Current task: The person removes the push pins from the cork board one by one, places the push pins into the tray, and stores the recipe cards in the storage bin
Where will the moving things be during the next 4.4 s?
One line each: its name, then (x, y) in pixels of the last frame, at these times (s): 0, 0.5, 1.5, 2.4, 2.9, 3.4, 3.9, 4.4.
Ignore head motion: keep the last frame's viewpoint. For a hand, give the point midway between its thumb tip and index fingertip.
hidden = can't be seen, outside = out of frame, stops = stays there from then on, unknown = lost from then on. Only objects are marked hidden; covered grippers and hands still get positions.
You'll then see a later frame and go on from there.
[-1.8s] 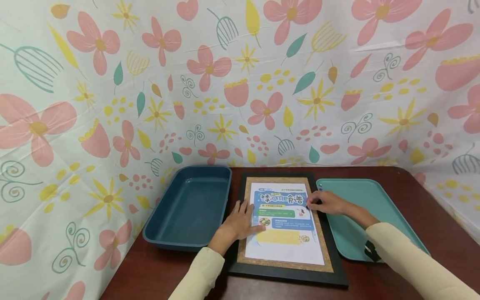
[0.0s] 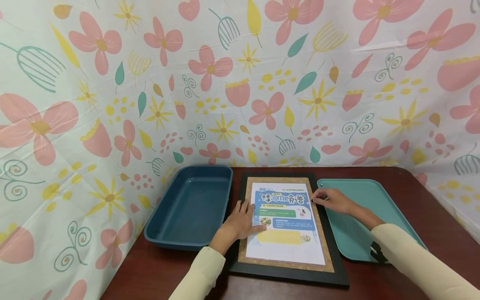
small dark push pin: (312, 201) (317, 196) (325, 196) (325, 197) (325, 197) hidden hidden hidden
right hand: (320, 200) (325, 197) (333, 195) (334, 196) (332, 197) (323, 203) (319, 209) (319, 209)

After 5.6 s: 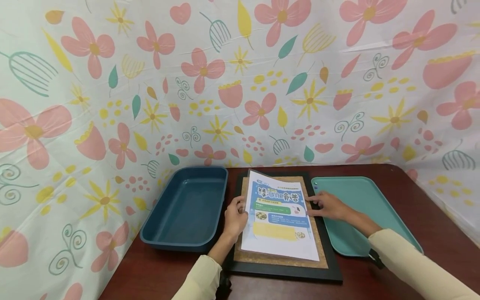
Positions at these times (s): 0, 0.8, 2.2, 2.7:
printed recipe card: (278, 215) (252, 193) (191, 199) (195, 204)
left hand: (252, 204) (226, 188) (171, 192) (170, 196)

